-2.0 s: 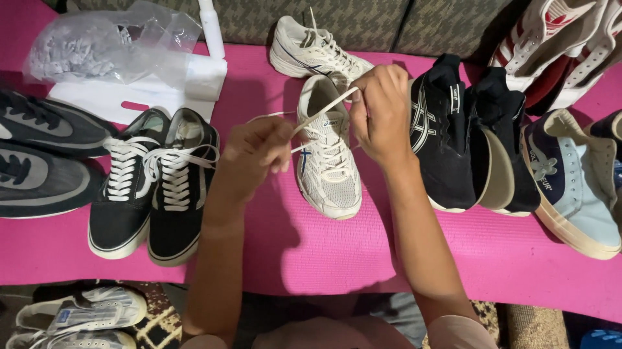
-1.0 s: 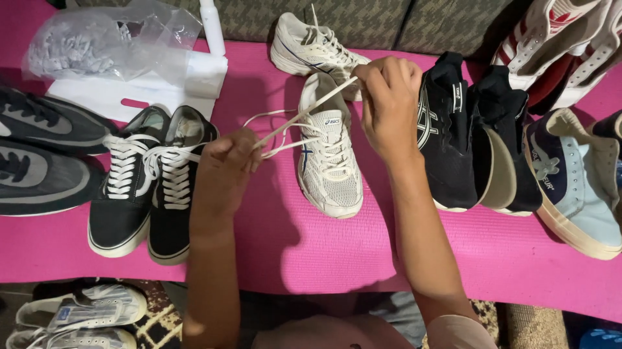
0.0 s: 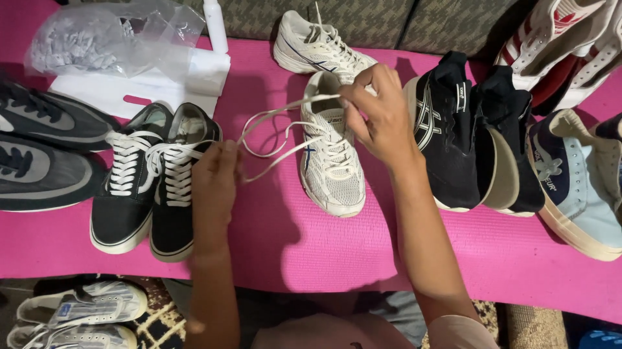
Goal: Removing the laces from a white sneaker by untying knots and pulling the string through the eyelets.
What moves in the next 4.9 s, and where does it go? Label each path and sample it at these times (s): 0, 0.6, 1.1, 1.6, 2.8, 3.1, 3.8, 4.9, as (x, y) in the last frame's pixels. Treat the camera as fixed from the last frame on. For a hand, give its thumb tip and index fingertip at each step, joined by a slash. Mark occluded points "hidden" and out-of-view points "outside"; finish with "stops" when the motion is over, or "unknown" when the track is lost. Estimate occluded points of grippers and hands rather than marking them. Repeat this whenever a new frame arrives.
white shoelace: (290, 109) (318, 116) (312, 130) (315, 130) (321, 138) (321, 136) (325, 128) (321, 138)
left hand: (231, 143)/(241, 162) (310, 118)/(314, 132) (326, 137)/(328, 137) (323, 145)/(322, 148) (334, 138)/(337, 134) (334, 132)/(335, 128) (331, 134)/(331, 131) (292, 153)/(296, 144)
right hand: (344, 99)/(342, 95) (329, 107)/(318, 95) (333, 109)/(321, 102) (336, 109)/(326, 97) (336, 108)/(327, 97) (336, 106)/(330, 97) (344, 135)/(347, 127) (360, 108)/(354, 98)

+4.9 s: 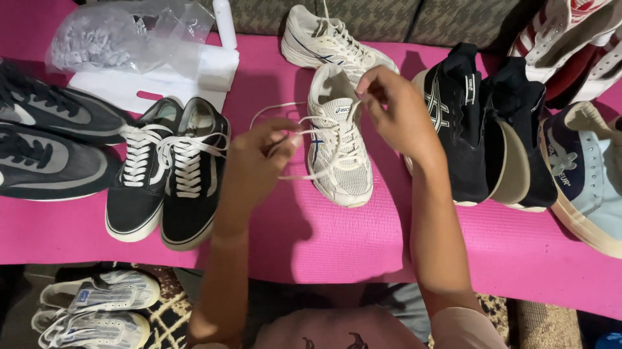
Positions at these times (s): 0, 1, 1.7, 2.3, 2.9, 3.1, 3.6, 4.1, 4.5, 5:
white shoelace: (326, 131) (330, 130) (324, 128) (351, 120) (329, 137) (326, 137) (334, 121) (323, 139) stops
white Asics sneaker: (339, 139) (339, 139) (339, 139) (339, 139) (324, 151) stops
left hand: (297, 146)/(300, 136) (303, 154)/(305, 147) (296, 137)/(301, 118) (340, 137)/(344, 123) (340, 111)/(330, 123) (333, 110)/(323, 124) (336, 109)/(312, 124) (330, 109)/(326, 119) (309, 124)/(327, 112) (319, 123)/(335, 112)
right hand: (365, 101)/(359, 91) (403, 70)/(403, 55) (362, 119)/(361, 113) (431, 77)/(410, 60) (338, 142)/(341, 130) (336, 136)/(339, 130) (405, 60)/(400, 68) (320, 143)/(326, 127) (333, 129)/(339, 128) (335, 135)/(342, 135)

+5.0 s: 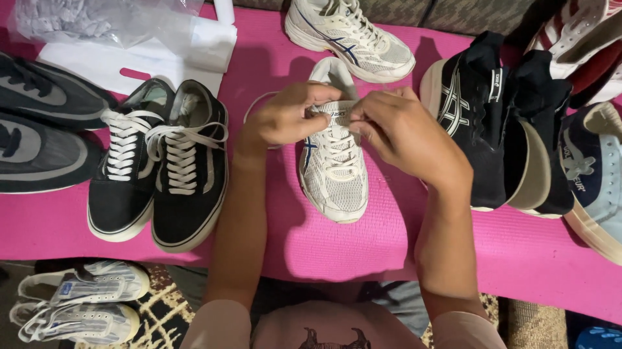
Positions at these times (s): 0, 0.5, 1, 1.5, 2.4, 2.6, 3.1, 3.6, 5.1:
white shoelace: (338, 138) (340, 137) (339, 137) (340, 136) (346, 129) (346, 129) (347, 129) (340, 134) (346, 125)
left hand: (329, 114)/(347, 102) (328, 120)/(348, 102) (325, 115)/(346, 99) (328, 117)/(346, 100) (354, 105)/(360, 96) (348, 103)/(353, 94) (355, 104)/(362, 77) (337, 96)/(340, 88) (340, 109)/(332, 118)
right hand: (350, 130)/(358, 130) (346, 134)/(354, 138) (353, 135)/(359, 142) (348, 131)/(344, 129) (366, 118)/(366, 112) (358, 115)/(361, 109) (363, 109)/(366, 112) (333, 116)/(332, 102) (358, 109)/(358, 115)

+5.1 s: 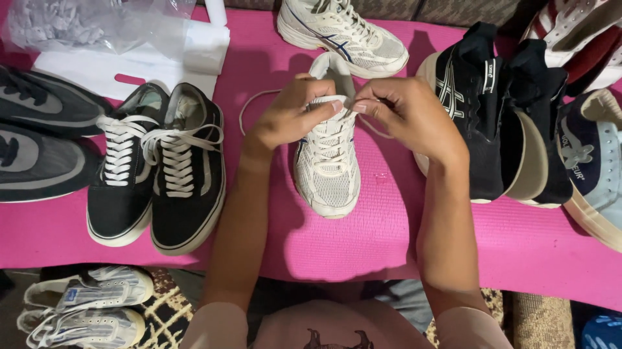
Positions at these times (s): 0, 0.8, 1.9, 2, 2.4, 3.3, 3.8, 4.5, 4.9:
white shoelace: (340, 122) (338, 124) (336, 132) (338, 132) (333, 128) (325, 129) (328, 141) (333, 128) (335, 130)
left hand: (335, 107)/(327, 116) (343, 106)/(329, 115) (321, 114)/(319, 108) (318, 124)/(315, 114) (310, 118)/(309, 110) (307, 127)/(316, 119) (322, 141)/(326, 131) (326, 127)/(329, 116) (315, 122)/(325, 117)
right hand: (352, 106)/(352, 112) (348, 107)/(349, 109) (355, 114)/(358, 111) (357, 113)/(359, 112) (359, 135)/(359, 133) (315, 135)/(315, 126) (333, 151)/(332, 146) (354, 140)/(328, 120) (349, 133)/(347, 153)

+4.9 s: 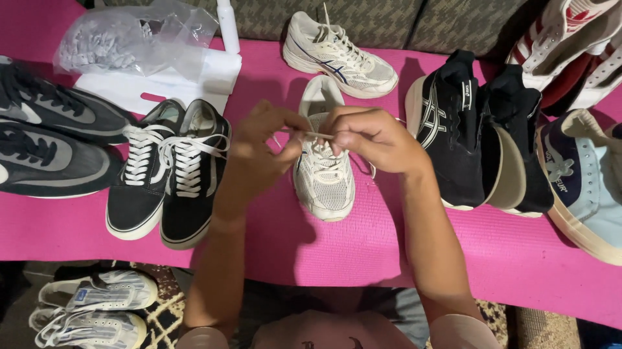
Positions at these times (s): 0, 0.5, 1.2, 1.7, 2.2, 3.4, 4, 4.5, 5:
white shoelace: (321, 137) (327, 128) (319, 134) (323, 136) (323, 136) (298, 143) (297, 143) (300, 142) (305, 138)
left hand: (305, 130)/(313, 125) (289, 118)/(295, 114) (277, 103)/(278, 102) (281, 112)/(279, 111) (278, 115)/(279, 113) (302, 138)/(298, 133) (301, 137)/(297, 134) (308, 136)/(303, 136) (318, 130)/(313, 114)
right hand: (331, 138)/(332, 157) (371, 138)/(358, 155) (357, 161)/(350, 175) (371, 165)/(363, 177) (377, 161)/(368, 173) (319, 139)/(318, 130) (317, 140)/(315, 134) (316, 138)/(311, 131) (317, 133)/(316, 130)

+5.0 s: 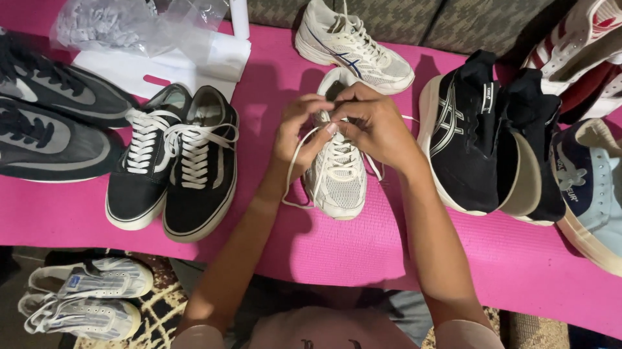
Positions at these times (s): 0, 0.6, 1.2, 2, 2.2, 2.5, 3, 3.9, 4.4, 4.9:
white shoelace: (321, 132) (335, 118) (323, 130) (327, 133) (329, 132) (336, 124) (347, 111) (349, 106) (352, 103) (355, 104)
left hand: (335, 125)/(331, 108) (331, 125)/(328, 120) (310, 116)/(326, 110) (321, 128)/(328, 109) (320, 123)/(328, 110) (316, 135)/(329, 112) (335, 112)/(319, 124) (346, 102)/(350, 98) (347, 105)/(357, 94) (347, 111)/(347, 93)
right hand: (334, 128)/(333, 125) (410, 71)/(409, 68) (331, 133)/(327, 123) (332, 130)/(328, 122) (334, 129)/(333, 129) (358, 111)/(353, 116) (369, 106)/(362, 103) (373, 97)/(373, 100) (369, 88)/(372, 95) (344, 119)/(351, 94)

